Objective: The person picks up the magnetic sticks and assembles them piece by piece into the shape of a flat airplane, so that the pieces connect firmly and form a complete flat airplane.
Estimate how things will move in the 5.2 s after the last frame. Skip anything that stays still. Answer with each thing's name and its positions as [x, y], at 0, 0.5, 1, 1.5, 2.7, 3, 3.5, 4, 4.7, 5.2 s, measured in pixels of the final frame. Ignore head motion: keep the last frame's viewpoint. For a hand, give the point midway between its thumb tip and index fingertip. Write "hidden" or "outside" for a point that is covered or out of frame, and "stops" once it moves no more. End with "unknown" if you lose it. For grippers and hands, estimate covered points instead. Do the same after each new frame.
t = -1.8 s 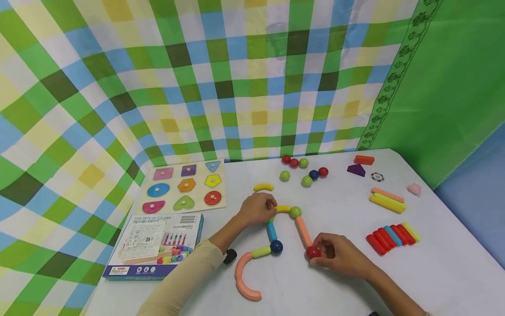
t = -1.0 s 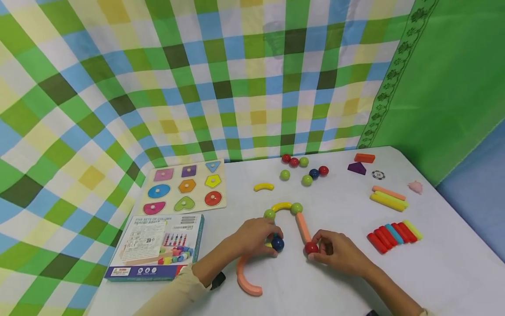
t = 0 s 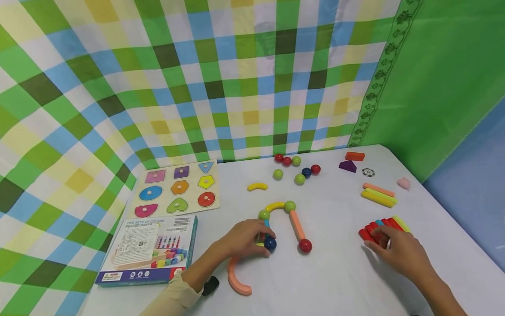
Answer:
short red magnetic stick: [368, 238] [360, 237] [289, 248] [285, 245] stops
left hand: [276, 248] [276, 248] [276, 247] [275, 248] [276, 247] [277, 247] [278, 248] [277, 246] [274, 244] [263, 247]
right hand: [373, 243] [362, 246] [294, 253] [289, 249] [309, 249] [307, 249] [308, 249] [337, 233] [379, 240] [376, 238]

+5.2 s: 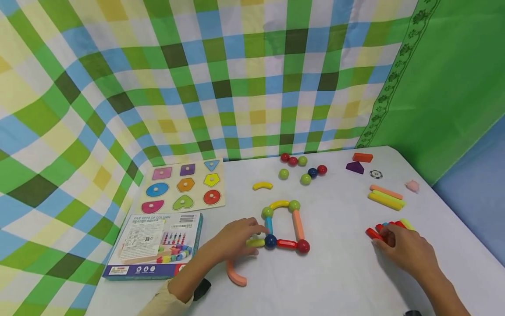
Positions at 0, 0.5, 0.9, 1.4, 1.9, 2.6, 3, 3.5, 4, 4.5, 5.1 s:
magnetic stick and ball assembly: [271, 241] [270, 242] [273, 237] [274, 238] [274, 238] [277, 236] [283, 232] stops
green magnetic ball: [305, 179] [305, 179] [305, 179] [305, 179] [305, 179] [309, 185] [295, 229] [282, 266] [290, 265] [295, 266] [293, 262]
left hand: [267, 248] [251, 258] [254, 255] [255, 253] [254, 242] [258, 241] [264, 236] [264, 264] [261, 271] stops
right hand: [381, 244] [381, 244] [380, 244] [367, 227] [317, 184] [314, 186] [297, 231] [284, 269] [292, 269] [298, 270] [380, 238]

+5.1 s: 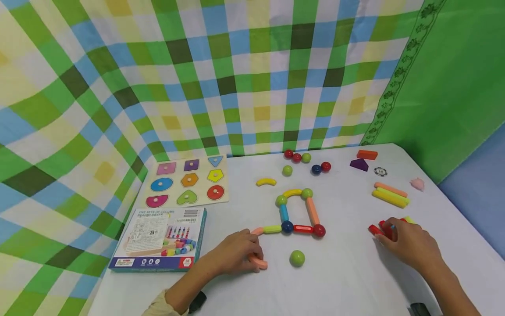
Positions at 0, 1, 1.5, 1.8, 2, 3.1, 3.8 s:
short red magnetic stick: [376, 233] [280, 266] [277, 263] [278, 263] [278, 264] [278, 265] [277, 269]
green magnetic ball: [297, 258] hidden hidden hidden hidden [295, 263] [293, 268]
right hand: [384, 236] [286, 272] [281, 269] [281, 270] [282, 270] [296, 265] [295, 269]

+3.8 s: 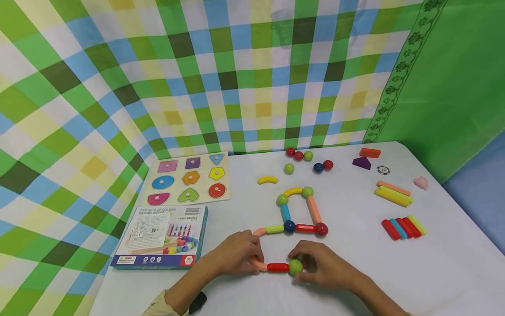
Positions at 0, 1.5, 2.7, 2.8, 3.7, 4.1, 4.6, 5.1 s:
short red magnetic stick: [391, 230] [380, 230] [305, 262] [307, 270] [300, 293] stops
right hand: [296, 267] [385, 238] [304, 266] [306, 271] [306, 294] [307, 293] [333, 260] [402, 226]

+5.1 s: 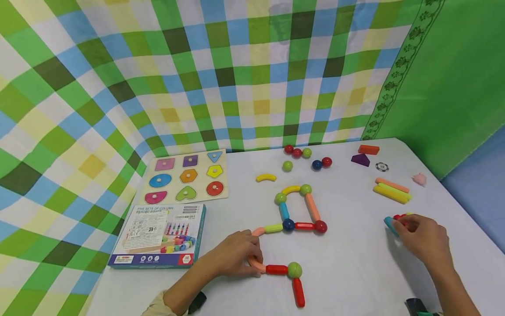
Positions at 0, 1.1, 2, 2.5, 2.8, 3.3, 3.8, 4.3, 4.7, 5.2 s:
short red magnetic stick: [276, 269] [275, 267] [279, 266] [278, 266] [277, 267] [277, 267] [276, 266] [276, 262] [277, 257] [276, 257]
short red magnetic stick: [299, 293] [295, 292] [293, 291] [292, 293] [290, 293] [290, 293] [290, 293] [290, 288] stops
short blue magnetic stick: [391, 226] [387, 225] [371, 236] [369, 242] stops
red magnetic ball: [327, 162] [327, 162] [327, 162] [327, 162] [327, 162] [327, 163] [329, 165] [310, 279] [297, 310] [293, 307]
left hand: [266, 271] [290, 273] [298, 273] [296, 273] [297, 274] [296, 274] [295, 273] [295, 268] stops
right hand: [401, 224] [395, 231] [376, 243] [382, 235] [379, 192] [331, 160] [331, 169] [311, 281] [296, 314] [293, 312]

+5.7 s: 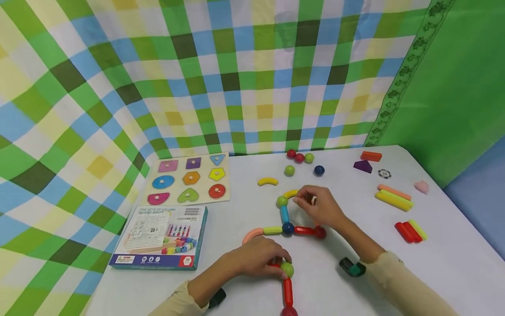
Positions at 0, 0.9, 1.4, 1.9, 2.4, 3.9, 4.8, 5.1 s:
short red magnetic stick: [288, 292] [288, 292] [288, 292] [288, 288] [291, 281] [287, 283] stops
red magnetic ball: [289, 312] [289, 312] [289, 311] [289, 310] [295, 303] [290, 305] stops
curved yellow magnetic stick: [267, 181] [267, 181] [267, 181] [294, 202] [316, 258] [313, 283] [311, 309] [312, 309]
right hand: [298, 202] [281, 184] [279, 184] [306, 208] [329, 261] [318, 286] [310, 314] [316, 282]

